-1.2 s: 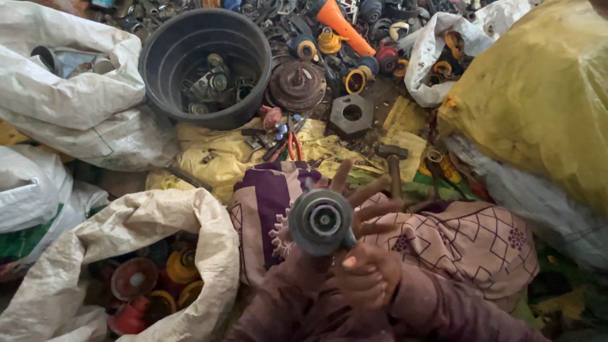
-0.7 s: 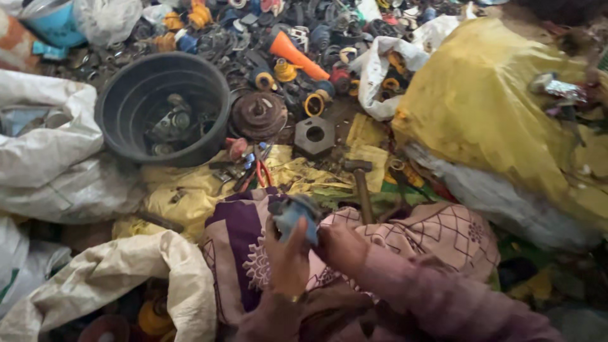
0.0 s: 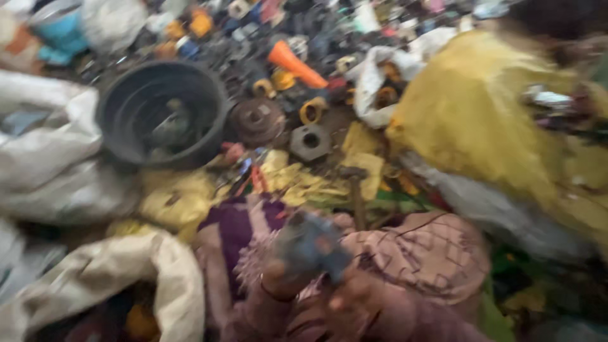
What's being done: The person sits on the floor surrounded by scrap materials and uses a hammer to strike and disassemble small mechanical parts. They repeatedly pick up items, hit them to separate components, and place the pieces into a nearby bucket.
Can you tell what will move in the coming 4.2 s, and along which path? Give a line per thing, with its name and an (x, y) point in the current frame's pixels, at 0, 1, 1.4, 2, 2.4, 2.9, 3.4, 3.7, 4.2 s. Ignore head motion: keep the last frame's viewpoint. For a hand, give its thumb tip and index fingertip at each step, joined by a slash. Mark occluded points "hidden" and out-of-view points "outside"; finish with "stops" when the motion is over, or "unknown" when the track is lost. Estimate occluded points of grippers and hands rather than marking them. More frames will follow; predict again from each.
blue-gray round metal regulator part: (312, 246) (311, 239) (296, 215) (305, 249) (314, 219) (310, 236) (313, 217) (322, 239) (303, 222)
left hand: (289, 260)/(312, 200) (289, 250)/(317, 202) (299, 217)/(281, 198) (285, 277)/(315, 209) (304, 228)/(282, 196) (290, 255)/(332, 210) (297, 227)/(285, 201) (276, 240)/(329, 204) (311, 232)/(298, 208)
right hand: (345, 293)/(350, 305) (323, 283)/(350, 287) (315, 241)/(316, 245) (333, 285)/(347, 292) (312, 242)/(322, 253) (335, 284)/(359, 291) (308, 240)/(308, 239) (325, 285)/(353, 292) (316, 258)/(315, 256)

